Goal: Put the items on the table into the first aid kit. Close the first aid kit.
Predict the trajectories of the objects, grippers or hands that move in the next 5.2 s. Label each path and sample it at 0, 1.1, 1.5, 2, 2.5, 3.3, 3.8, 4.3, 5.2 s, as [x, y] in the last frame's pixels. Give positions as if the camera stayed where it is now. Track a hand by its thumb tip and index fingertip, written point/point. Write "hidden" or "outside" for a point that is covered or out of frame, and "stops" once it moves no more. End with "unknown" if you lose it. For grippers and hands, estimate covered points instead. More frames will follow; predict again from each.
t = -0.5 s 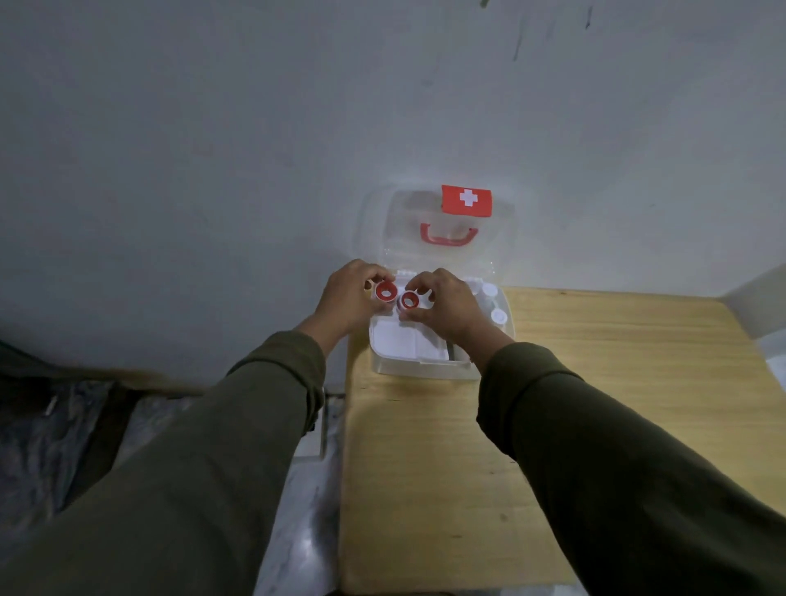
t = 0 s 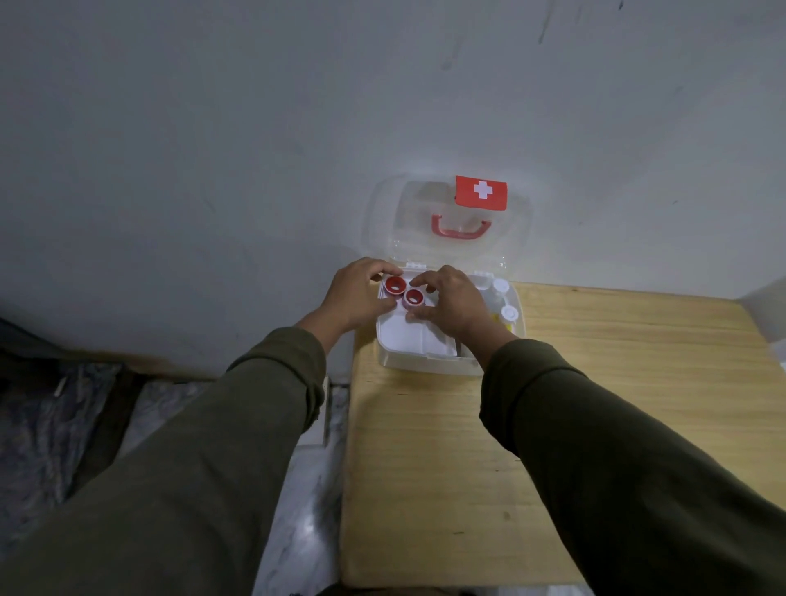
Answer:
short white bandage roll: hidden [571, 474] [565, 479] [513, 411] [410, 332] [404, 336] [404, 336] hidden hidden
long white bandage roll: hidden [592, 470] [594, 467] [605, 399] [470, 313] [440, 313] stops
clear first aid kit lid with red handle and latch: [456, 222] [456, 222] [456, 222] [456, 222] [456, 222] [453, 224] [452, 237] [450, 318] [449, 284]
left hand: [395, 301]/[397, 272] [565, 454]/[543, 424] [562, 488]/[553, 464] [508, 421]/[502, 394] [403, 340]/[408, 315] [415, 199]/[396, 167] [423, 207]/[410, 203] [428, 332]/[411, 313] [443, 328]/[424, 256]
right hand: [405, 314]/[413, 284] [584, 439]/[579, 397] [582, 463]/[572, 418] [591, 392]/[581, 346] [456, 304]/[468, 264] [503, 197]/[534, 173] [507, 223]/[525, 201] [475, 371]/[496, 333] [455, 331]/[473, 267]

